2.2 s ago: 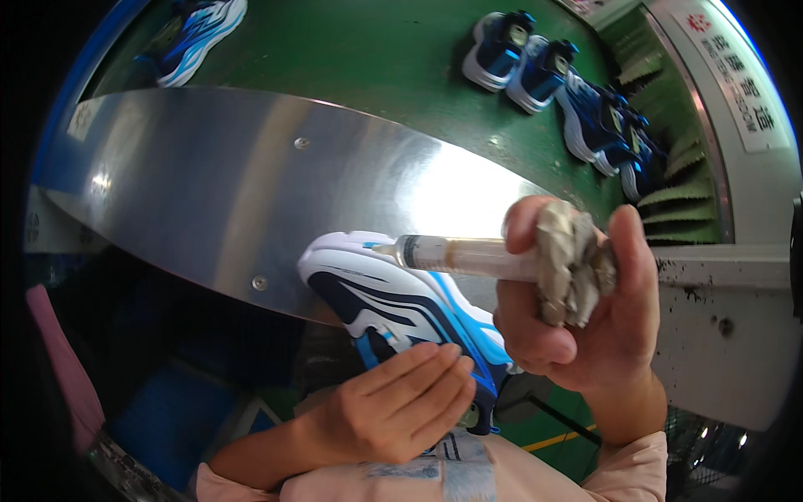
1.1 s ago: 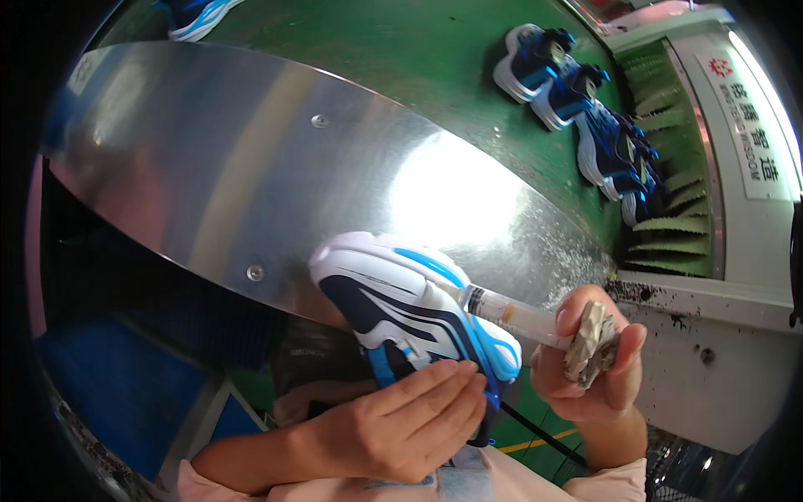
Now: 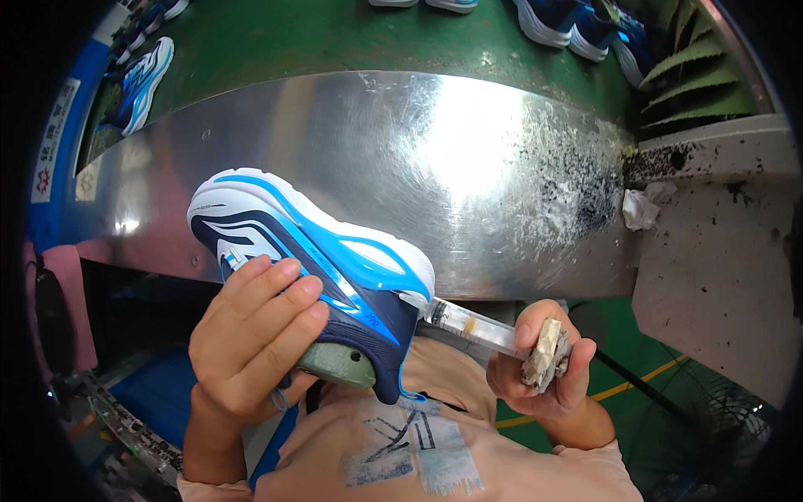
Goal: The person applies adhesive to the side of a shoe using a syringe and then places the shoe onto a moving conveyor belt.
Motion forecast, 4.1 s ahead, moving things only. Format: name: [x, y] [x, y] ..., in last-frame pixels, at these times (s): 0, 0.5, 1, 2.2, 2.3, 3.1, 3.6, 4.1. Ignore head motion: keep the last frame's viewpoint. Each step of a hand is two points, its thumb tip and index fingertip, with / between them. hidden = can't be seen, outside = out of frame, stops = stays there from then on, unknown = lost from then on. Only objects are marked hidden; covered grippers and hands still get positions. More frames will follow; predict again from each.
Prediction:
syringe with tape-wrapped plunger: [487, 333] [495, 331] [516, 315] [354, 214] [296, 240] [525, 352] [539, 355] [503, 338]
navy, blue and white sneaker: [316, 270] [343, 265] [403, 265] [288, 287] [279, 293] [322, 303] [336, 287] [352, 252]
left hand: [314, 349]/[317, 308] [316, 321]/[322, 259] [371, 272]/[358, 212] [301, 335]/[307, 331] [300, 342]/[301, 342] [297, 348]/[279, 354] [308, 336]/[263, 307] [305, 293]/[284, 212]
right hand: [608, 351]/[501, 338] [589, 360]/[493, 339] [581, 361]/[495, 321] [442, 127]/[361, 195] [366, 119]/[319, 228] [660, 381]/[545, 361] [642, 403]/[532, 366] [558, 436]/[499, 362]

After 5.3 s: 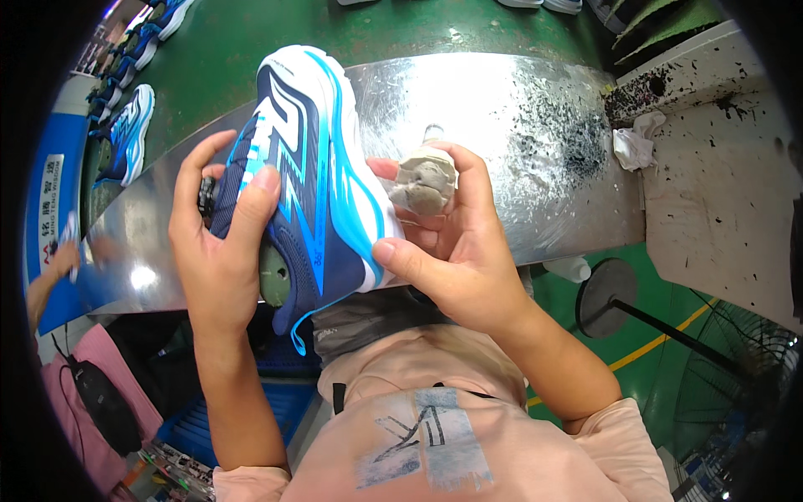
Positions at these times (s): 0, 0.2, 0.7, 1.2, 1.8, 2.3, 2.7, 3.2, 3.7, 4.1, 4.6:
syringe with tape-wrapped plunger: [428, 169] [429, 171] [414, 170] [557, 176] [521, 249] [500, 272] [518, 293] [458, 169] [448, 172] [491, 151] [560, 180]
navy, blue and white sneaker: [307, 188] [311, 192] [304, 200] [347, 205] [344, 201] [341, 201] [334, 201] [318, 212] [330, 220] [323, 142] outside
left hand: [265, 170]/[235, 139] [270, 163]/[242, 139] [256, 167]/[238, 146] [289, 225]/[241, 177] [294, 213]/[245, 168] [287, 210]/[240, 165] [278, 215]/[229, 167] [212, 223]/[201, 157] [243, 221]/[218, 170] [219, 146]/[201, 107] outside
right hand: [385, 247]/[426, 145] [383, 244]/[422, 144] [384, 243]/[402, 154] [525, 214]/[543, 173] [630, 229]/[551, 239] [629, 308]/[494, 279] [666, 325]/[541, 293] [445, 217]/[444, 138] [411, 230]/[422, 149] [445, 225]/[468, 147] [522, 240]/[545, 203]

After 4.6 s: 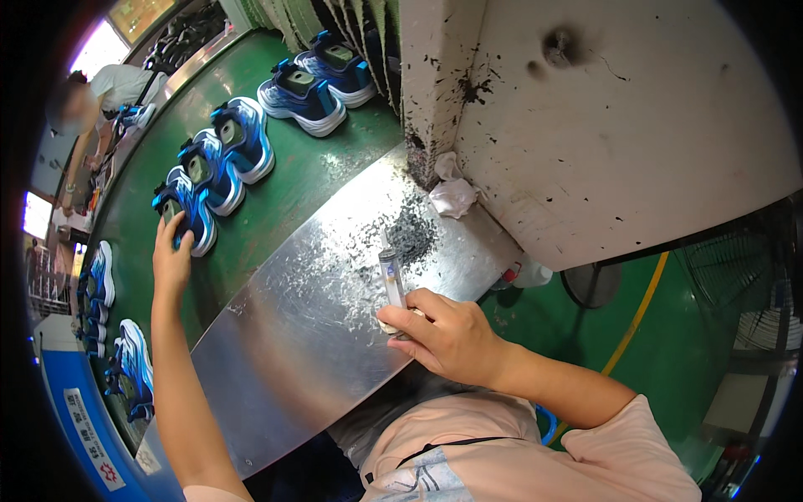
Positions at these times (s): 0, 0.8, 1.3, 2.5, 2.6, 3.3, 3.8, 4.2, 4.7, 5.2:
syringe with tape-wrapped plunger: [393, 284] [425, 277] [422, 265] [189, 400] [188, 402] [190, 415] [201, 418] [253, 426] [314, 438] [360, 400]
navy, blue and white sneaker: [134, 368] [145, 356] [176, 372] [256, 428] [256, 425] [269, 418] [269, 420] [255, 427] [257, 431] [267, 417]
left hand: [185, 238]/[174, 213] [144, 373]/[143, 388] [185, 403]/[165, 393] [317, 463]/[313, 457] [317, 462]/[313, 456] [325, 471]/[317, 457] [322, 470]/[316, 460] [314, 465]/[311, 459] [309, 463]/[304, 457] [298, 461]/[280, 442]
right hand: [396, 344]/[385, 313] [451, 312]/[441, 278] [419, 293]/[418, 264] [147, 359]/[184, 390] [145, 353]/[183, 390] [146, 374]/[186, 405] [157, 410]/[208, 406] [234, 440]/[269, 420] [321, 457]/[335, 433] [418, 375]/[376, 396]

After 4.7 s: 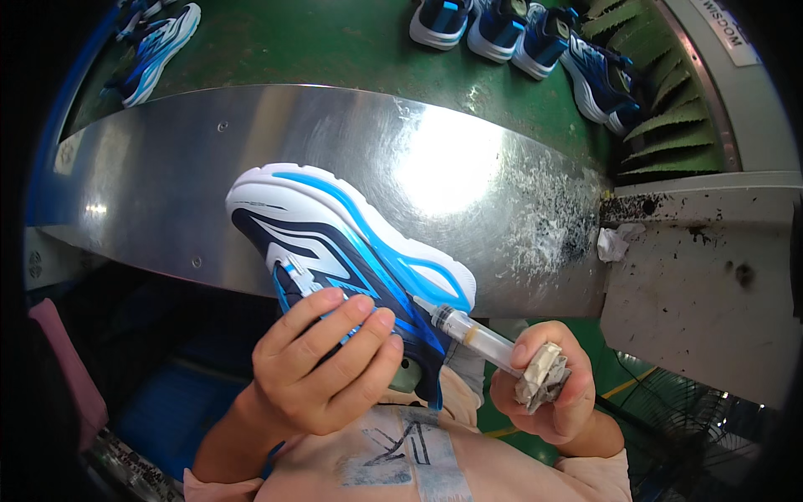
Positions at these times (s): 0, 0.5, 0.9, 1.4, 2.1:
syringe with tape-wrapped plunger: [487, 344] [519, 330] [526, 322] [549, 304] [551, 330]
navy, blue and white sneaker: [351, 270] [388, 267] [414, 255] [476, 260] [481, 284]
left hand: [371, 353]/[387, 345] [371, 346]/[389, 311] [376, 307]/[414, 259] [455, 259]/[486, 197] [504, 210]/[471, 179]
right hand: [593, 381]/[495, 349] [605, 348]/[520, 333] [591, 349]/[513, 327] [591, 337]/[526, 306] [581, 386]/[528, 337]

